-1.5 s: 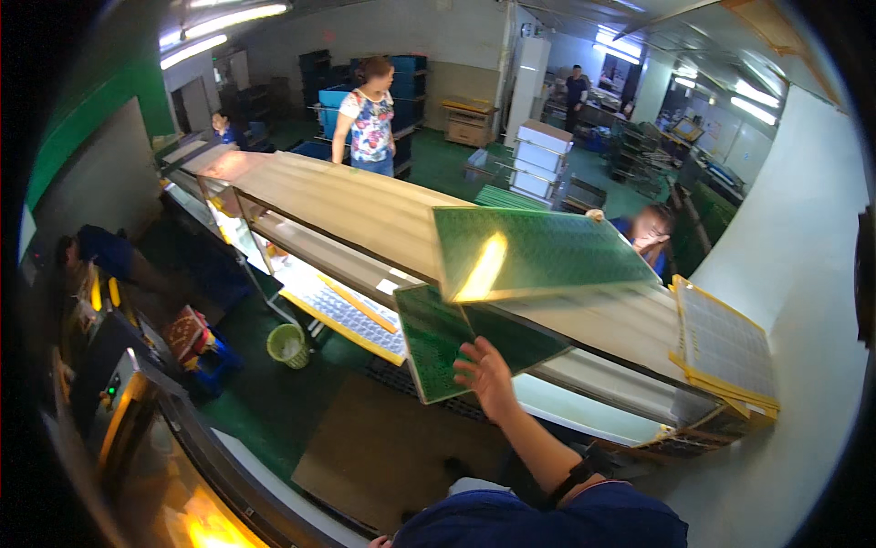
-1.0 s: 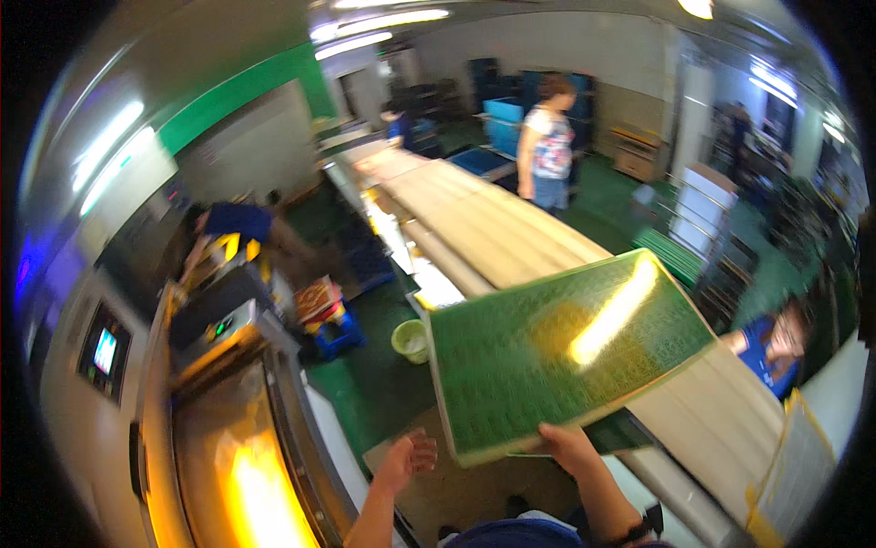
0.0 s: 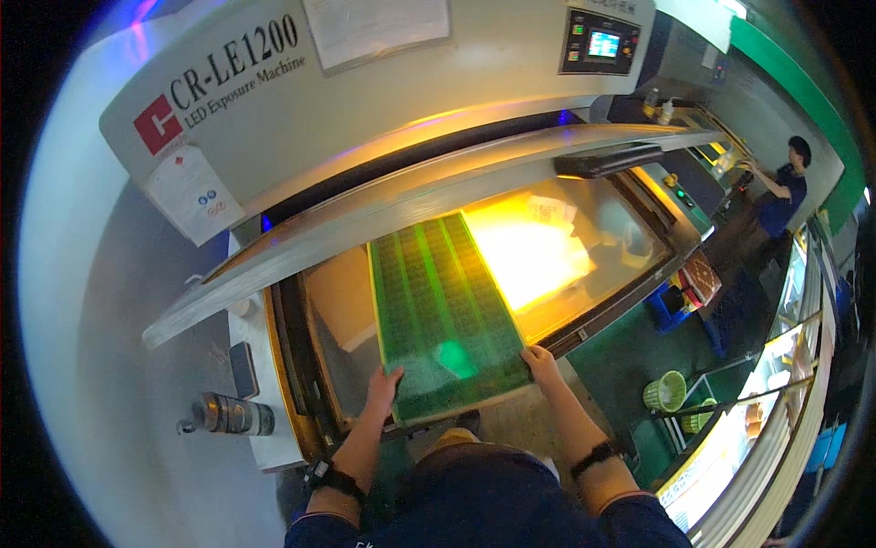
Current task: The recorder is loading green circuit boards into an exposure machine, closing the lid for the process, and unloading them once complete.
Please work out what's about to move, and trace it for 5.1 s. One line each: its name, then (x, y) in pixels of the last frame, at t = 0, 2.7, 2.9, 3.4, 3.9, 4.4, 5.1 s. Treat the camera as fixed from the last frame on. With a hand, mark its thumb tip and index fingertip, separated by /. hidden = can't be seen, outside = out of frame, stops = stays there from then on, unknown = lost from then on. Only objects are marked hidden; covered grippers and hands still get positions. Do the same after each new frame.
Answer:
long striped green circuit board: (441, 312) (409, 273) stops
yellow squeegee: hidden hidden hidden hidden (585, 372) (576, 377) (408, 266)
exposure tray lid with clear film and black handle: (424, 185) (507, 260) (495, 266) (482, 265) stops
left hand: (403, 368)/(394, 361) (481, 366)/(465, 349) (478, 372)/(460, 357) (490, 374)/(469, 360) (489, 375)/(470, 360) (546, 398)/(537, 376) (365, 294)/(372, 272)

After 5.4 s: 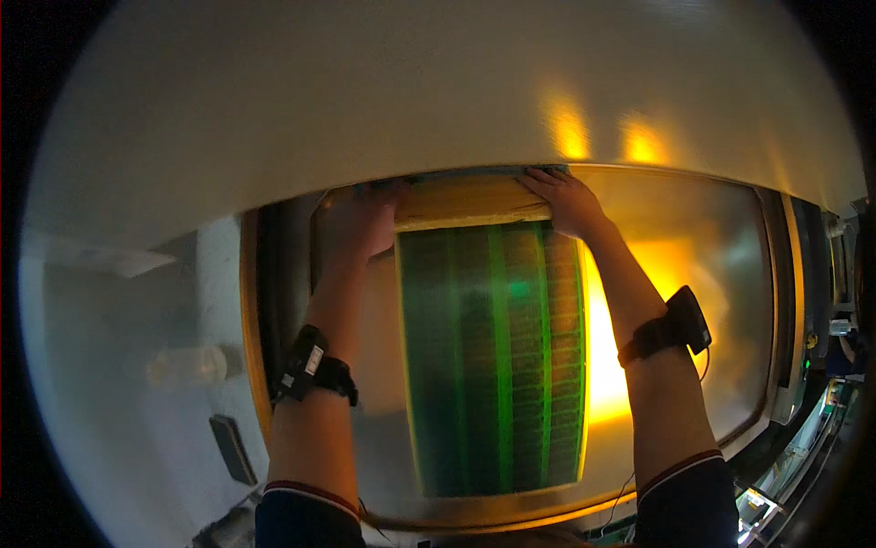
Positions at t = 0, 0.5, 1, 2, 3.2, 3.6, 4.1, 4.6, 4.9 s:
yellow squeegee: (472, 200) (495, 414) (543, 347) (532, 497) (546, 464) (542, 203) (593, 418) (584, 463) (625, 436)
left hand: (387, 211)/(402, 185) (416, 434)/(426, 399) (458, 374)/(480, 334) (478, 542)/(496, 513) (496, 499)/(502, 480) (500, 289)/(492, 263) (514, 457)/(531, 433) (530, 505)/(539, 475) (566, 536)/(562, 516)
right hand: (556, 208)/(527, 175) (582, 414)/(562, 394) (622, 350)/(604, 328) (594, 506)/(587, 483) (644, 501)/(665, 484) (606, 542)/(631, 529) (649, 510)/(675, 484) (649, 447)/(639, 438) (674, 435)/(668, 425)

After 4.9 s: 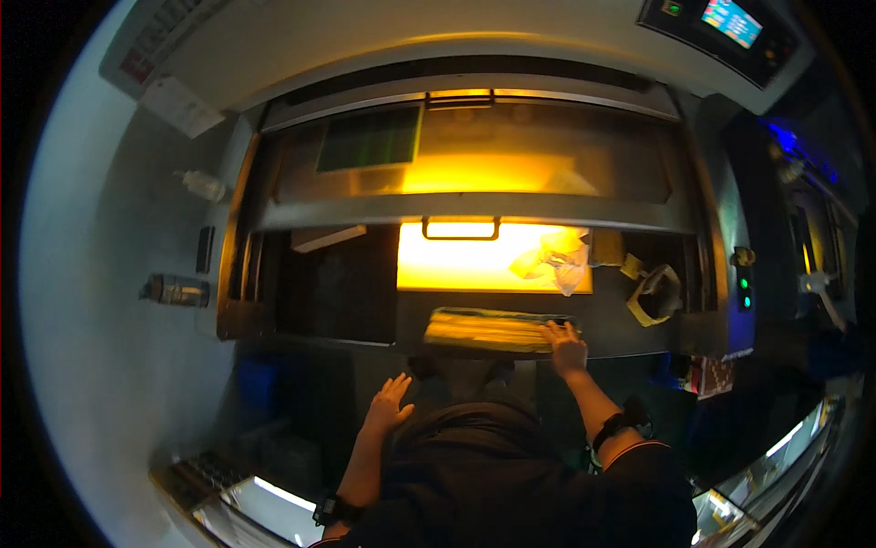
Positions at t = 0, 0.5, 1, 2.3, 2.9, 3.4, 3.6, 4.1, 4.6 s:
long striped green circuit board: hidden (358, 108) (339, 158) (347, 254) (289, 318) outside outside outside outside
exposure tray lid with clear film and black handle: (465, 90) (465, 90) (430, 169) (168, 270) hidden hidden hidden hidden hidden
left hand: (412, 408)/(408, 377) (392, 435)/(389, 413) (314, 426)/(313, 407) (297, 277)/(292, 284) (279, 348)/(294, 337) (334, 360)/(319, 364) (351, 406)/(333, 402) (361, 475)/(344, 460) (377, 425)/(370, 406)
right hand: (553, 342)/(543, 327) (501, 306)/(500, 281) (453, 316)/(472, 306) (306, 316)/(274, 324) (416, 401)/(412, 390) (378, 540)/(383, 531) (355, 536)/(358, 529) (350, 536)/(342, 525) (345, 486)/(338, 487)

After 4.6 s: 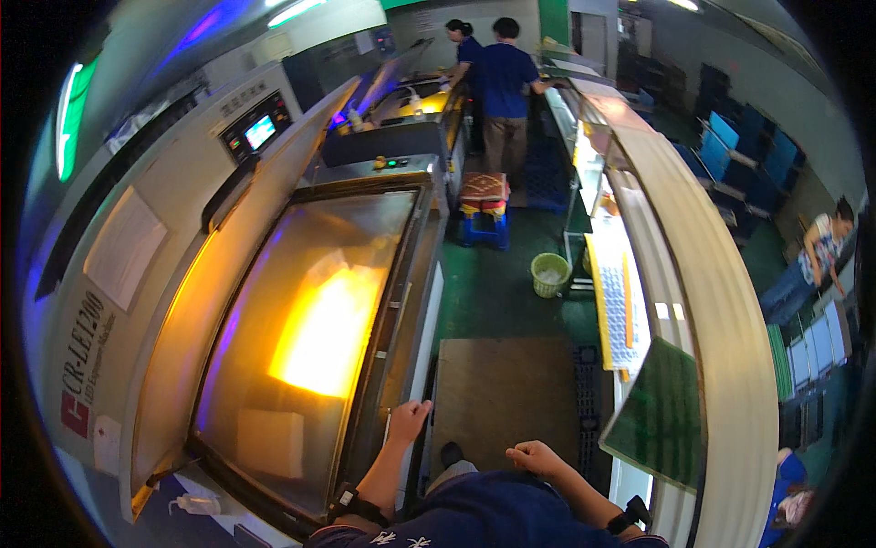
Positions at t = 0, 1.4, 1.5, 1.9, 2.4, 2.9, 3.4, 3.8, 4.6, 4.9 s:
shorter patterned green circuit board: hidden (757, 443) (757, 446) (710, 407) (458, 342) (290, 390) (265, 385) stops
exposure tray lid with clear film and black handle: (219, 267) (219, 267) (219, 267) (219, 267) (219, 267) (219, 267) (204, 330) (283, 341) (327, 346) (331, 350)
left hand: (429, 403)/(418, 415) (411, 390)/(410, 395) (453, 393)/(450, 397) (578, 360)/(591, 374) (409, 391)/(409, 379) (296, 436)/(274, 437) (321, 400)/(303, 393) (383, 381)/(376, 371) (355, 368)/(333, 356) (352, 370)/(332, 361)
right hand: (509, 451)/(519, 465) (700, 416)/(681, 400) (708, 418)/(693, 400) (634, 487)/(617, 488) (562, 418)/(556, 404) (403, 385)/(397, 381) (236, 214)/(223, 184) (361, 304)/(355, 290) (430, 363)/(428, 353) (438, 360)/(430, 364)

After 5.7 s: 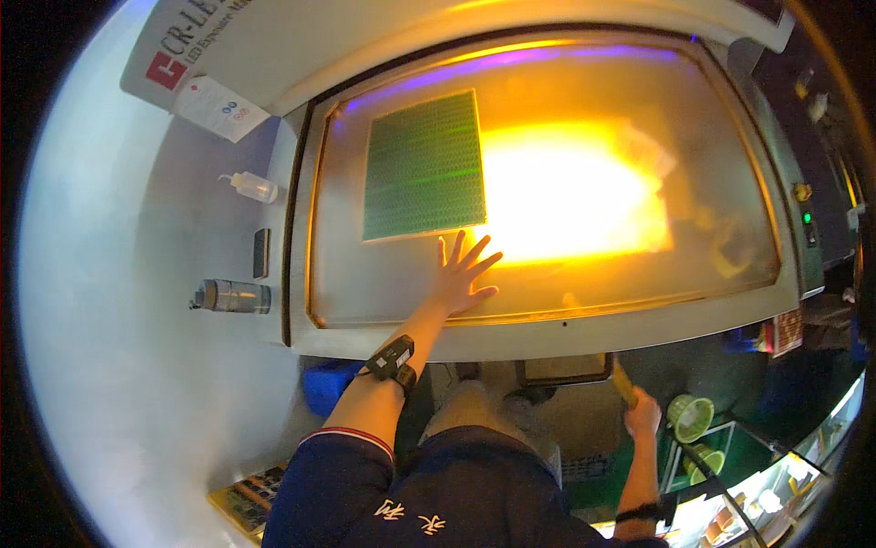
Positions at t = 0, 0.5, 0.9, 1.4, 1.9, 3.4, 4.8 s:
yellow squeegee: (623, 381) (528, 388) (442, 302) (415, 98) (432, 247) (479, 364) hidden
left hand: (500, 292)/(501, 253) (470, 394)/(488, 350) (386, 311)/(397, 279) (373, 117)/(383, 101) (378, 262)/(392, 235) (412, 377)/(436, 354) (492, 385)/(485, 371)
right hand: (634, 404)/(632, 389) (617, 399)/(601, 380) (513, 295)/(487, 272) (475, 91)/(453, 82) (508, 241)/(485, 221) (553, 365)/(530, 338) (765, 284)/(769, 273)

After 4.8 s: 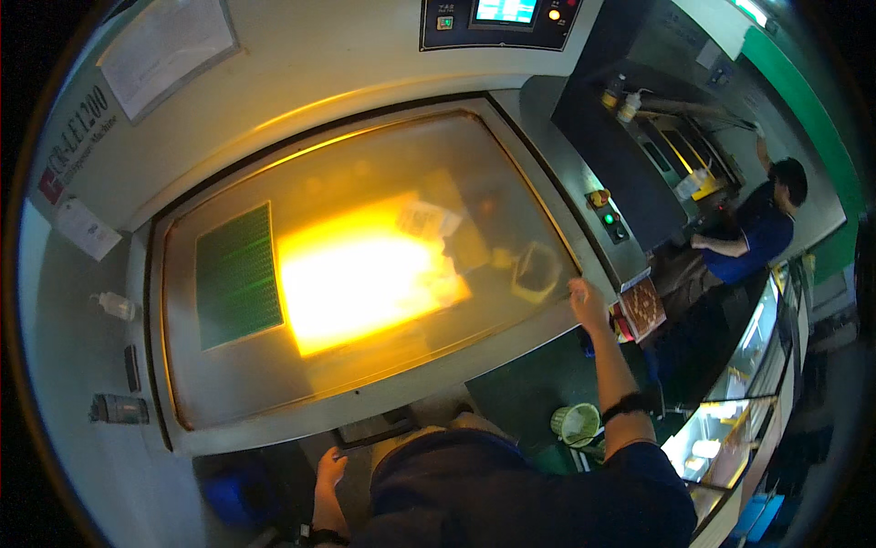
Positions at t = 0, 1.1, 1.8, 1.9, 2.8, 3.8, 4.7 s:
long striped green circuit board: hidden hidden hidden hidden hidden (239, 244) (164, 327)
shorter patterned green circuit board: (237, 277) (237, 277) (237, 277) (237, 277) (223, 227) hidden hidden
exposure tray lid with clear film and black handle: hidden hidden hidden hidden hidden (286, 249) (194, 332)
exposure tray lid with clear film and black handle: (356, 267) (356, 267) (323, 275) (322, 275) (323, 253) (262, 166) hidden
left hand: (350, 459)/(341, 448) (366, 506)/(356, 498) (263, 431)/(277, 427) (261, 430)/(276, 425) (310, 401)/(314, 392) (238, 452)/(245, 444) (172, 444)/(167, 400)
right hand: (572, 294)/(575, 282) (431, 343)/(426, 346) (408, 434)/(431, 436) (413, 429)/(436, 433) (392, 326)/(397, 322) (351, 343)/(356, 316) (263, 449)/(256, 429)

